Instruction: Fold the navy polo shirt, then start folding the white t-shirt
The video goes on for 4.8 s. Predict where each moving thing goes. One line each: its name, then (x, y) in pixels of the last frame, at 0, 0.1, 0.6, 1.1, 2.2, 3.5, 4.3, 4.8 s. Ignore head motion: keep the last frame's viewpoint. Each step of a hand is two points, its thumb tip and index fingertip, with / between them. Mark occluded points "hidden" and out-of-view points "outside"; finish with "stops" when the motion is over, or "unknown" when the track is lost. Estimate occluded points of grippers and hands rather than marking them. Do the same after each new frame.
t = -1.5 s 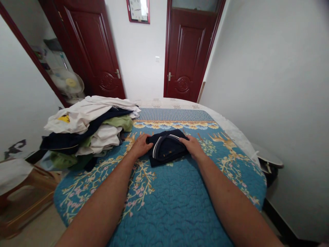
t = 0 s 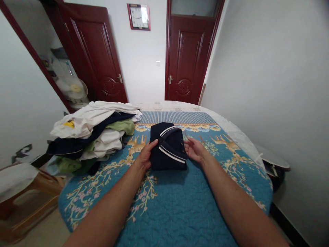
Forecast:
navy polo shirt with striped collar: (168, 147) (164, 142) (160, 140) (172, 145) (171, 151) (168, 148) (170, 149) (214, 140)
left hand: (159, 141)/(162, 138) (154, 138)/(159, 137) (154, 139)/(153, 134) (150, 137)/(159, 143) (161, 149)/(159, 140) (159, 142)/(160, 142) (162, 143)/(161, 142) (162, 143)/(160, 143)
right hand: (185, 139)/(182, 141) (181, 144)/(179, 146) (172, 143)/(170, 139) (184, 142)/(181, 139) (183, 142)/(181, 138) (182, 139)/(181, 136) (180, 142)/(180, 140) (222, 139)/(220, 137)

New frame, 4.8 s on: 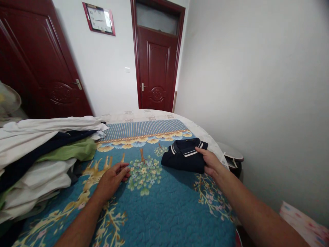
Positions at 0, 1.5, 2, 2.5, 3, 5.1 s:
navy polo shirt with striped collar: (185, 156) (185, 125) (188, 131) stops
white t-shirt with yellow print: (33, 134) (33, 134) (33, 134) (33, 134) (2, 153) (138, 164)
left hand: (131, 167)/(131, 166) (129, 167)/(130, 168) (100, 162)/(93, 156) (7, 176)/outside (42, 159)/(45, 160) (100, 173)/(98, 181)
right hand: (193, 149)/(192, 147) (192, 130)/(198, 128) unknown

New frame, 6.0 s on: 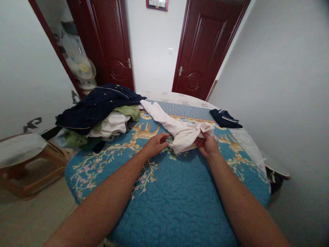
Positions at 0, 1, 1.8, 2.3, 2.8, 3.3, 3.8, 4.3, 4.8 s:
white t-shirt with yellow print: (182, 132) (198, 134) (178, 132) (177, 132) (176, 130) (177, 132) (177, 131) (159, 135) (162, 137)
left hand: (169, 144)/(171, 137) (184, 161)/(182, 162) (160, 129)/(160, 129) (157, 127)/(154, 128) (157, 131)/(156, 125) (157, 128)/(156, 128) (159, 127)/(157, 127) (130, 122)/(126, 119) (161, 133)/(158, 136)
right hand: (200, 131)/(199, 127) (226, 128)/(214, 123) (192, 136)/(193, 133) (183, 150)/(181, 140) (186, 145)/(184, 142) (190, 140)/(191, 143) (190, 140)/(189, 141) (189, 142)/(186, 140) (185, 144)/(181, 139)

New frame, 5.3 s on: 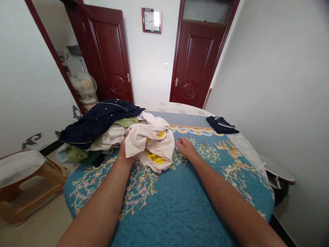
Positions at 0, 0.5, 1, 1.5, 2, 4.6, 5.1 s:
white t-shirt with yellow print: (159, 145) (156, 142) (165, 154) (169, 153) (178, 141) (178, 124) (168, 125)
right hand: (176, 142)/(177, 138) (180, 135)/(180, 138) (195, 165)/(192, 171) (187, 147)/(184, 147) (230, 129)/(226, 124) (226, 95)/(228, 91) (200, 139)/(198, 133)

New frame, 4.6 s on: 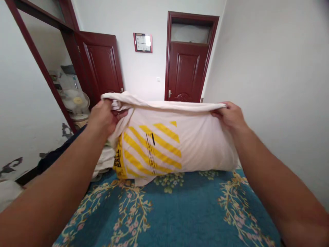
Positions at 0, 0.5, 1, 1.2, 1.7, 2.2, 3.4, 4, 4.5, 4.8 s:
white t-shirt with yellow print: (172, 141) (162, 141) (163, 139) (162, 137) (161, 138) (163, 140) (175, 163) (175, 164) (173, 164) (175, 159)
left hand: (116, 100)/(119, 100) (148, 164)/(147, 158) (150, 170)/(150, 171) (153, 175)/(152, 168) (143, 160)/(143, 162) (139, 157)/(139, 161) (130, 173)/(127, 176) (128, 176)/(125, 167) (115, 184)/(118, 171) (134, 207)/(135, 190)
right hand: (215, 111)/(217, 107) (197, 153)/(194, 147) (197, 146)/(196, 142) (201, 140)/(199, 136) (202, 135)/(201, 133) (211, 140)/(210, 139) (255, 175)/(251, 174) (249, 175)/(247, 174) stops

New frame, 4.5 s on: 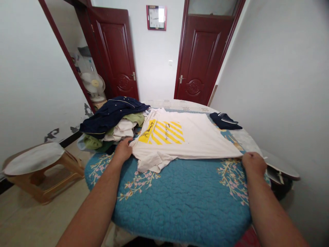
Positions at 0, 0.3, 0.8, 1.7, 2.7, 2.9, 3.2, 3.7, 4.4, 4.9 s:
white t-shirt with yellow print: (180, 137) (182, 136) (183, 139) (185, 136) (182, 129) (183, 129) (181, 127) (180, 132) (181, 136) (179, 133)
left hand: (132, 148)/(134, 140) (148, 162)/(148, 152) (143, 163)/(143, 162) unknown

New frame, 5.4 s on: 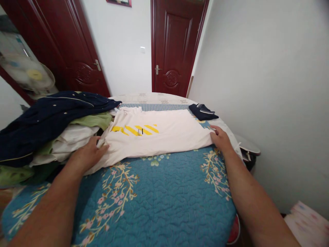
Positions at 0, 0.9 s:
left hand: (108, 144)/(100, 138) (103, 159)/(101, 154)
right hand: (212, 133)/(211, 126) (212, 136)/(210, 134)

